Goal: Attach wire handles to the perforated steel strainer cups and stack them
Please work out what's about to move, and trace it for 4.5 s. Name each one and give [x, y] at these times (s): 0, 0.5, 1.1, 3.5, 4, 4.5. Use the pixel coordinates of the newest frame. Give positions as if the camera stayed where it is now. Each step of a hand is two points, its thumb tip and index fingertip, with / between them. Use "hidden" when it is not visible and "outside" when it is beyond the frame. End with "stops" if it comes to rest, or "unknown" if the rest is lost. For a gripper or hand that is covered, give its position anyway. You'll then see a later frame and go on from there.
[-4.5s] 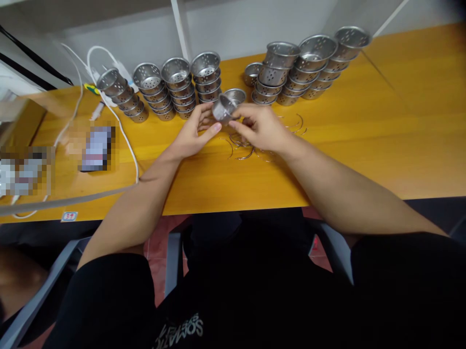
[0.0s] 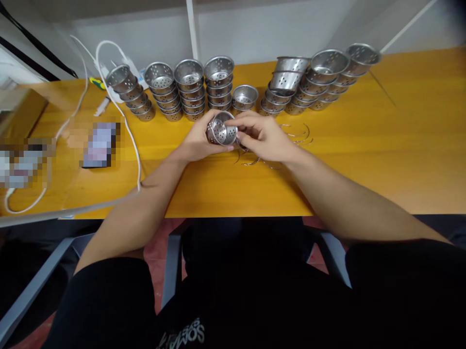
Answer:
perforated steel strainer cup: [216, 131] [240, 133] hidden [215, 136] [217, 137] [211, 129]
perforated steel strainer cup: [225, 129] [216, 117] [214, 114] [205, 106] [207, 107] [195, 102]
stack of steel strainer cups: [282, 85] [282, 85] [282, 85] [282, 86] [282, 86] [293, 82]
left hand: [231, 156]/[229, 118] [229, 135]/[225, 112] [225, 106]/[231, 115] [221, 114]/[210, 101] [223, 113]/[211, 102] [199, 87]/[212, 103]
right hand: [229, 139]/[221, 129] [228, 130]/[227, 111] [210, 154]/[193, 149] [282, 93]/[291, 55] [287, 101]/[286, 72] [217, 157]/[210, 120]

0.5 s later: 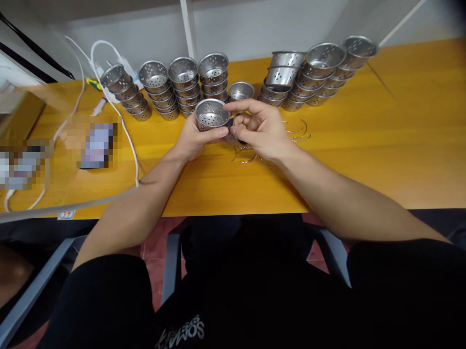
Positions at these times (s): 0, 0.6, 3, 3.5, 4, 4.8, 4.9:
perforated steel strainer cup: [234, 131] hidden [212, 134] [213, 135] [206, 127] [248, 83] [245, 82]
perforated steel strainer cup: [212, 115] [209, 112] [200, 104] [202, 105] [191, 101] [205, 108] [207, 110]
left hand: [225, 133]/[221, 110] [220, 104]/[227, 113] [216, 112]/[206, 99] [218, 111]/[207, 101] [193, 85]/[207, 101] [219, 114]/[207, 105] [222, 118]/[209, 106]
right hand: [223, 127]/[222, 109] [206, 152]/[189, 148] [278, 90]/[286, 50] [284, 97]/[282, 67] [213, 155]/[205, 118] [236, 107]/[237, 101] [235, 101]/[239, 100]

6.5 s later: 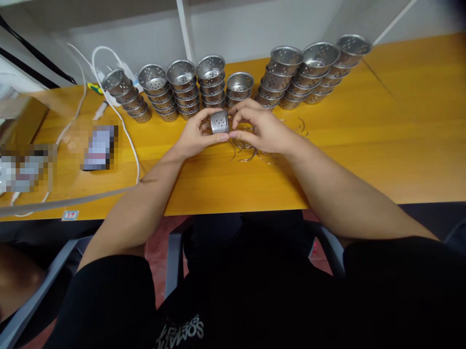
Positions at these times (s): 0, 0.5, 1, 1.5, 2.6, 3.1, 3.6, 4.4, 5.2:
perforated steel strainer cup: [220, 122] [212, 117] [221, 118] [247, 59] [241, 76] stops
left hand: [223, 144]/[223, 112] [219, 121]/[212, 116] [223, 136]/[221, 114] [222, 132]/[219, 118] [221, 138]/[220, 126] [223, 139]/[220, 129] [214, 128]/[210, 117] [209, 127]/[208, 119] [205, 125]/[204, 114]
right hand: [225, 142]/[231, 132] [233, 134]/[239, 126] [222, 139]/[223, 138] [236, 81]/[239, 87] unknown

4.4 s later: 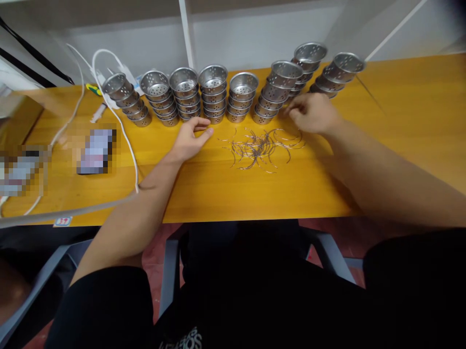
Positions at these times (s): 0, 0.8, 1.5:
perforated steel strainer cup: [347, 66] [348, 65] [347, 53]
perforated steel strainer cup: [339, 77] [339, 76] [337, 66]
left hand: [210, 133]/[209, 125] [206, 130]/[205, 120] [195, 124]/[193, 115]
right hand: [290, 113]/[280, 117] [299, 115]/[297, 116] [247, 130]/[237, 124]

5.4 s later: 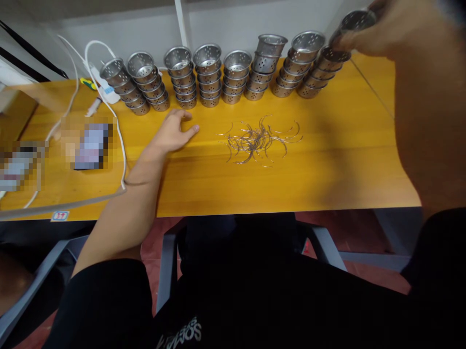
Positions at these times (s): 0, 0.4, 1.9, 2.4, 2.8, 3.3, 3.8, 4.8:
perforated steel strainer cup: [355, 26] hidden [210, 122] [209, 116] [225, 107] [222, 121] [229, 125] [231, 126]
curved wire handle: hidden hidden [241, 144] [238, 132] [244, 126] [248, 110] [237, 115] [234, 118]
left hand: [196, 129]/[193, 118] [219, 134]/[210, 94] [226, 136]/[213, 108] [222, 140]/[207, 103] [238, 122]/[222, 90] [231, 137]/[219, 106] [240, 144]/[228, 112] [242, 144]/[228, 114]

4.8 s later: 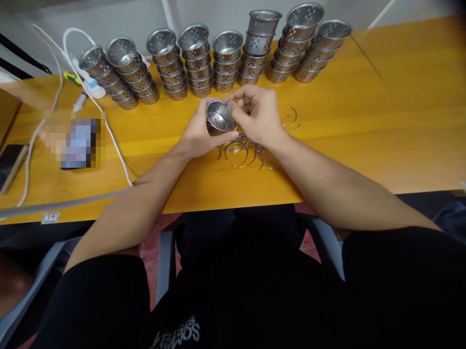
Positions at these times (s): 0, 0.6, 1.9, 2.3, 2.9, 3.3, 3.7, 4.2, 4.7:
perforated steel strainer cup: [221, 116] [220, 115] [218, 115] [217, 115] [212, 109] [213, 109] [196, 102] stops
left hand: [235, 135]/[220, 104] [236, 135]/[222, 102] [231, 132]/[223, 103] [229, 133]/[222, 103] [223, 130]/[213, 95] [232, 121]/[217, 90] [209, 112]/[191, 93] [207, 116]/[193, 99] [209, 116]/[191, 91]
right hand: [216, 102]/[221, 105] [216, 103]/[223, 106] [216, 125]/[231, 117] [216, 125]/[229, 119] [219, 124]/[218, 116] [215, 128]/[216, 116] [228, 103]/[236, 97] [242, 90]/[246, 91] unknown

